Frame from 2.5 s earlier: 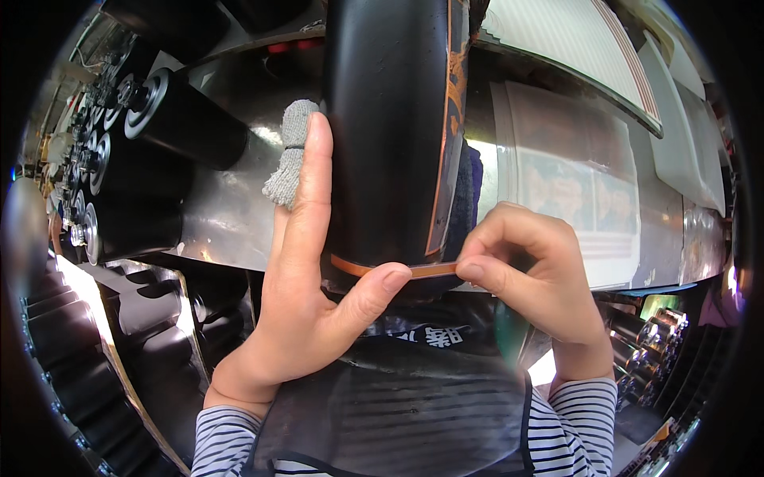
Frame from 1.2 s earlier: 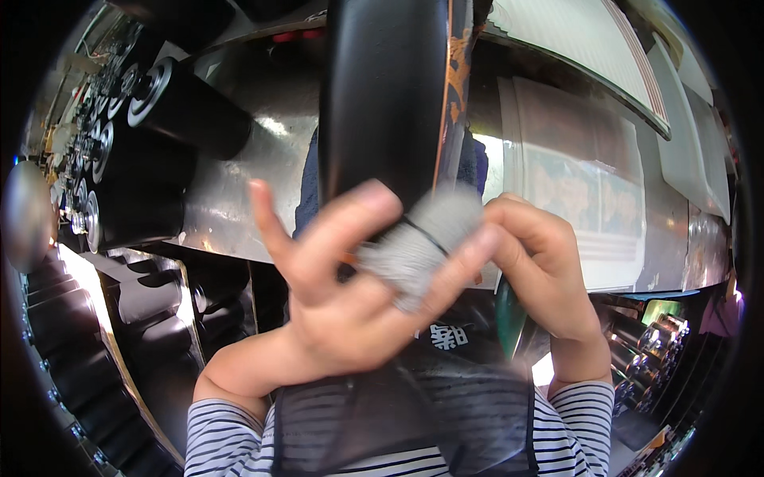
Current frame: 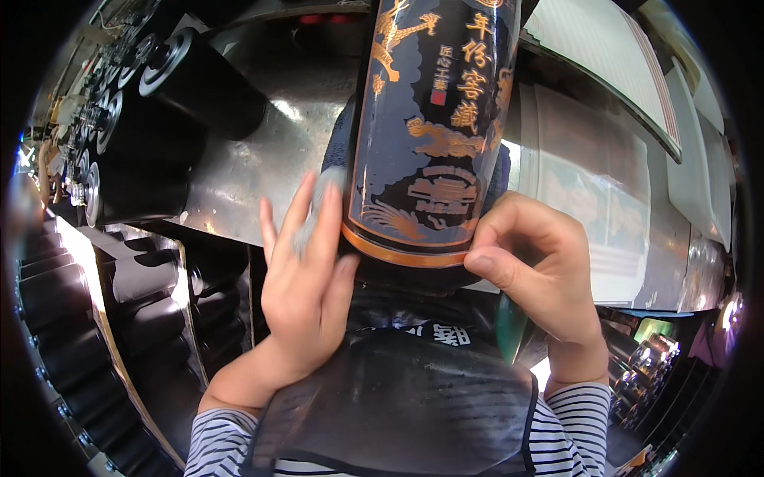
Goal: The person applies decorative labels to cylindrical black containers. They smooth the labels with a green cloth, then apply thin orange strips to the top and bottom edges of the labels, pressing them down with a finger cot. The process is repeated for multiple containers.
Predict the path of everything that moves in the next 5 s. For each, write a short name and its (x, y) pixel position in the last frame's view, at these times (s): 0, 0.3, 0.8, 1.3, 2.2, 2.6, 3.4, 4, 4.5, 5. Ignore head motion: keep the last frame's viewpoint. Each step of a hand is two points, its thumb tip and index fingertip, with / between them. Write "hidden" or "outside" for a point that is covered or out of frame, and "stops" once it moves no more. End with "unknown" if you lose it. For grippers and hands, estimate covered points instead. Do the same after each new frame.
black cylindrical bottle: (432, 125) (433, 128) (436, 128) (432, 112) (436, 124) (434, 127) (433, 132) (423, 105) (420, 111) (418, 109)
green squeegee: (510, 328) (515, 325) (507, 329) (522, 330) (504, 330) (531, 332) (518, 340) hidden hidden hidden
thin orange strip: (406, 258) (388, 265) (409, 258) (407, 261) (404, 266) (405, 265) (401, 266) (399, 257) (386, 269) (425, 266)
left hand: (362, 260)/(347, 191) (393, 300)/(434, 290) (362, 263)/(353, 192) (425, 280)/(461, 237) (413, 269)/(345, 150) (411, 296)/(456, 280) (402, 298)/(448, 283) (418, 258)/(359, 76) (445, 275)/(356, 73) (463, 272)/(337, 77)
right hand: (462, 261)/(475, 255) (476, 248)/(476, 249) (461, 265)/(479, 256) (486, 253)/(484, 250) (460, 260)/(478, 256) (499, 251)/(484, 253) (491, 256)/(487, 254) (464, 291)/(463, 248) (462, 291)/(459, 257) (468, 293)/(458, 250)

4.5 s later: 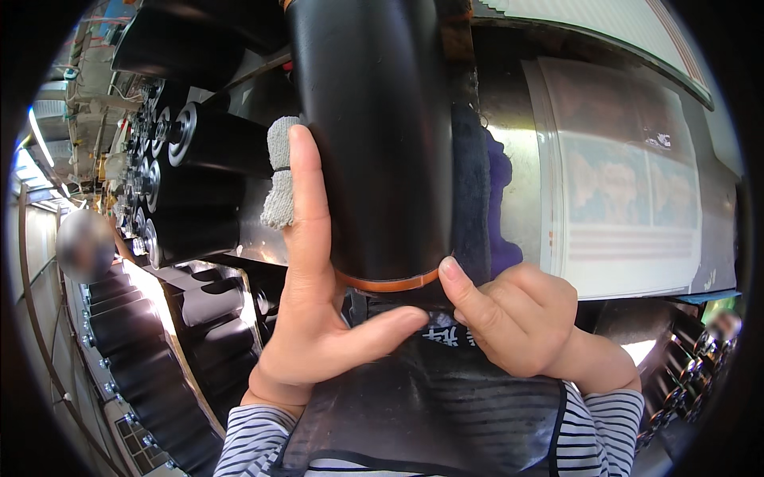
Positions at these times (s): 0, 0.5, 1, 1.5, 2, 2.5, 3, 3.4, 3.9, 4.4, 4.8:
black cylindrical bottle: (380, 137) (376, 136) (380, 136) (384, 132) (382, 140) (376, 145) (382, 143) (375, 143) (332, 129) (561, 389) (604, 458)
green squeegee: hidden hidden (518, 345) (470, 298) (459, 306) (478, 292) (488, 288) (467, 305) (378, 2) (597, 408) outside
thin orange strip: (389, 285) (404, 285) (391, 284) (380, 275) (380, 284) (382, 286) (387, 289) (378, 288) (360, 241) hidden hidden
left hand: (417, 293)/(300, 128) (429, 292)/(294, 133) (425, 312)/(317, 143) (405, 246)/(308, 136) (398, 242)/(307, 124) (433, 274)/(294, 114) (418, 249)/(307, 115) (426, 265)/(285, 115) (232, 92)/(296, 76) (251, 251)/(301, 79) outside
right hand: (474, 299)/(455, 269) (480, 301)/(448, 263) (517, 249)/(502, 208) (472, 286)/(485, 253) (460, 292)/(480, 265) (476, 285)/(493, 255) (487, 276)/(503, 254) (476, 296)/(495, 269) outside (115, 430)/(82, 371) (622, 467)/(622, 460)

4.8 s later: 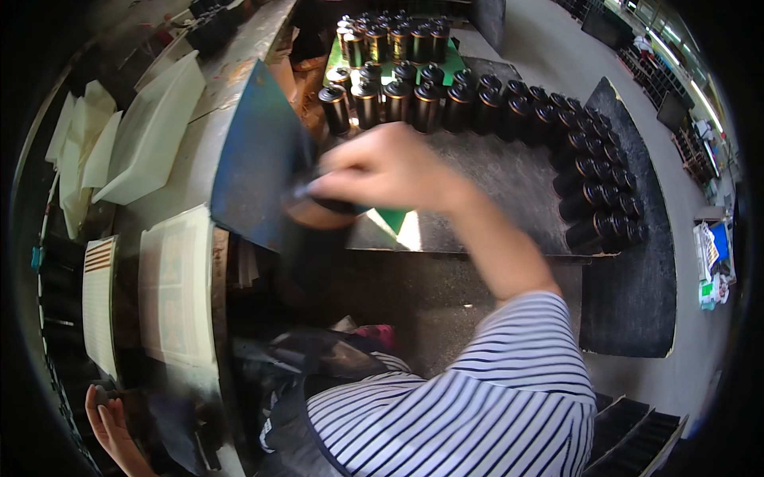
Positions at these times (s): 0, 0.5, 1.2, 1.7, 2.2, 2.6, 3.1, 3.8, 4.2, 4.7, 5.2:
black cylindrical bottle: (316, 244) (558, 155) hidden hidden hidden hidden hidden hidden hidden hidden hidden
black cylindrical bottle: (145, 461) (145, 461) (145, 461) outside (160, 452) (128, 413) (129, 409) (129, 409) (135, 414) (134, 414) (141, 412)
green squeegee: (389, 218) (565, 152) (346, 151) (242, 318) (236, 322) (227, 321) (205, 224) (92, 127) (183, 193) (206, 185) (136, 246)
translucent white cover sheet: (177, 292) (177, 292) (177, 292) (177, 285) (178, 280) (176, 282) (186, 198) (67, 170) (67, 183) stops
ornate dragon label: hidden hidden hidden hidden hidden hidden (148, 251) (148, 251) (148, 251) (173, 225) (100, 304)
right hand: (330, 193)/(344, 190) (567, 132)/(574, 137) (329, 128)/(336, 127) (224, 331)/(215, 326) (223, 331)/(217, 327) (214, 321)/(213, 310) (185, 225)/(163, 197) (74, 133)/(83, 133) (160, 206)/(165, 195) (187, 191)/(192, 184) (107, 234)/(110, 228)

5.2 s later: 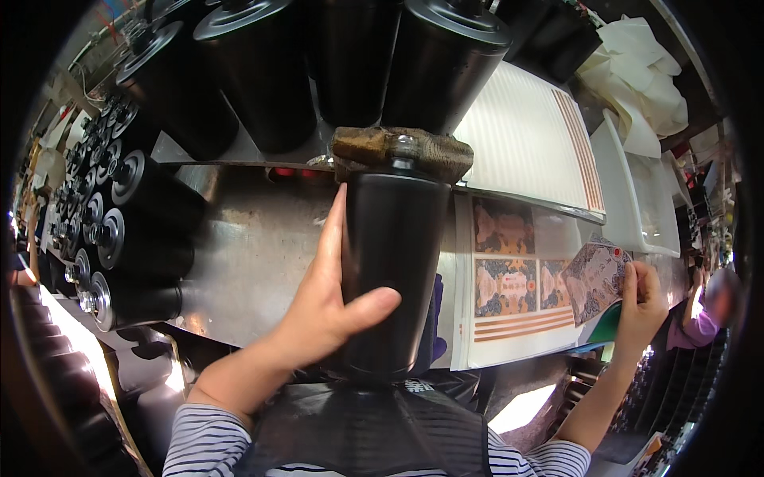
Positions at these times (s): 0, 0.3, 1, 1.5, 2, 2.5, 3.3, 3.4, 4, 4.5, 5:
black cylindrical bottle: (392, 272) (392, 272) (392, 272) (392, 272) (392, 272) (392, 272) (393, 264) (394, 263) (393, 264) (416, 267) (401, 266)
green squeegee: (605, 326) (622, 381) (488, 320) (478, 305) (449, 403) (434, 362) (431, 338) (434, 342) (447, 359) (552, 239) (372, 356)
ornate dragon label: (597, 280) (592, 341) (391, 298) (392, 274) (397, 268) (389, 278) (393, 275) (394, 275) (393, 268) (423, 280) (431, 256)
left hand: (400, 299)/(349, 194) (393, 262)/(449, 222) (365, 236)/(347, 240) (341, 207)/(340, 239) (346, 347)/(331, 347) (370, 304)/(333, 196) (395, 293)/(367, 203) (391, 287)/(355, 195) (347, 365)/(342, 227) (382, 394)/(346, 258) (311, 343)/(306, 282)
right hand: (630, 268)/(630, 266) (642, 304)/(639, 297) (464, 234)/(467, 240) (473, 204)/(466, 222) (427, 343)/(440, 349) (432, 294)/(478, 215) (387, 334)/(461, 197) (394, 326)/(460, 194) (420, 389)/(460, 212) (576, 215)/(560, 199) (392, 384)/(372, 385)

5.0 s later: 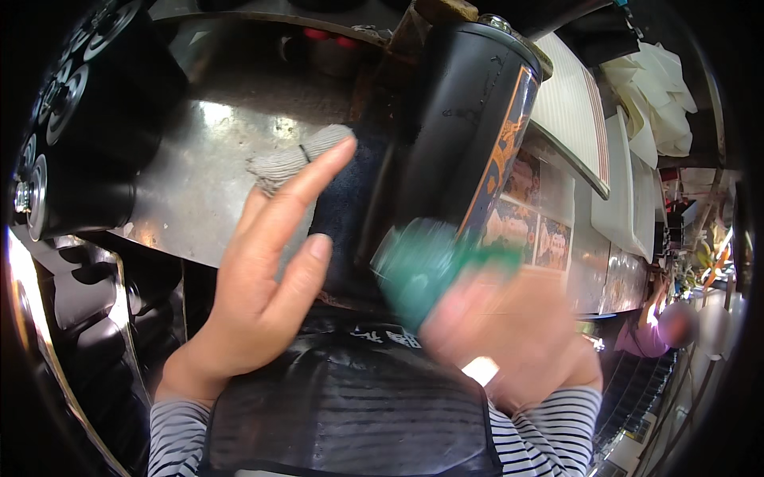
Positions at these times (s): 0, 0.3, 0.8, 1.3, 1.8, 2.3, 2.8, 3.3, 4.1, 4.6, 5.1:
black cylindrical bottle: (460, 161) (452, 163) (451, 157) (435, 161) (439, 152) (423, 163) (431, 151) (421, 157) (427, 160) (432, 169) (435, 167)
green squeegee: (430, 268) (529, 80) (438, 371) (546, 71) (476, 286) (481, 112) (400, 294) (468, 128) (541, 119) (413, 355) (455, 318)
ornate dragon label: (504, 155) (496, 175) (487, 169) (468, 166) (470, 150) (445, 167) (437, 144) (417, 148) (420, 151) (441, 170) (463, 171)
left hand: (321, 249)/(333, 154) (371, 306)/(366, 157) (404, 277)/(389, 132) (386, 274)/(369, 142) (384, 262)/(368, 134) (393, 262)/(354, 138) (384, 271)/(359, 155) (380, 256)/(356, 164) (376, 261)/(359, 169) (373, 269)/(360, 161) (338, 284)/(339, 157)
right hand: (446, 315)/(437, 312) (549, 150)/(550, 124) (473, 385)/(454, 362) (585, 93)/(594, 52) (505, 264)/(529, 237) (529, 119)/(547, 102) (475, 308)/(464, 271) (513, 204)/(521, 177) (555, 143)/(576, 143) (438, 311)/(431, 328) (503, 86)/(508, 25)

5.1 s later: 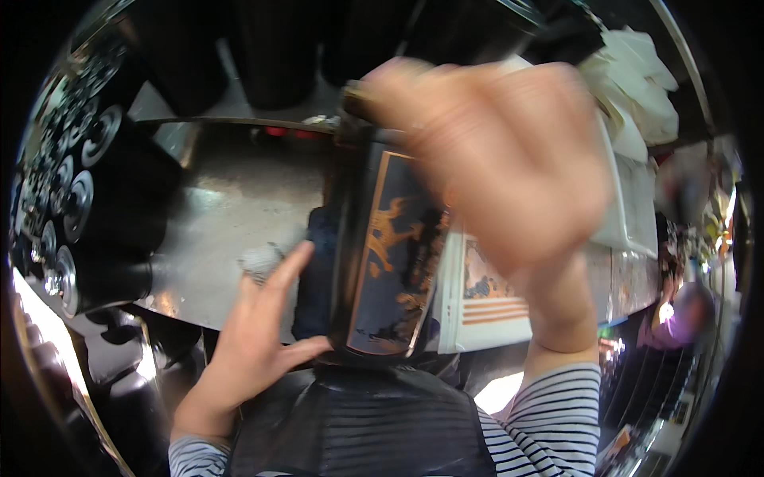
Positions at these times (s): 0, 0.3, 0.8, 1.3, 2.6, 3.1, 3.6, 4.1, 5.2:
green squeegee: (407, 372) (425, 353) (585, 273) (573, 245) (545, 274) (527, 236) (522, 238) (519, 238) (533, 236)
ornate dragon label: (406, 250) (391, 246) (437, 243) (437, 243) (437, 243) (437, 243) (437, 243) (433, 246) hidden
thin orange strip: (572, 140) (572, 140) (572, 140) (575, 148) (447, 201) (432, 171) (432, 174) (429, 172) (421, 159)
left hand: (326, 345)/(307, 250) (347, 344)/(308, 229) (237, 246)/(234, 198) (457, 322)/(480, 312) (409, 176)/(373, 194) (380, 153)/(354, 159) (378, 162)/(359, 148) (388, 128)/(384, 98) (426, 255)/(458, 163)
right hand: (406, 196)/(395, 142) (450, 345)/(429, 339) (593, 236)/(601, 220) (571, 212)/(579, 202) (494, 208)/(493, 202) (471, 175)/(480, 178) (467, 178)/(480, 181) (466, 175)/(487, 177) (494, 147)/(485, 169)

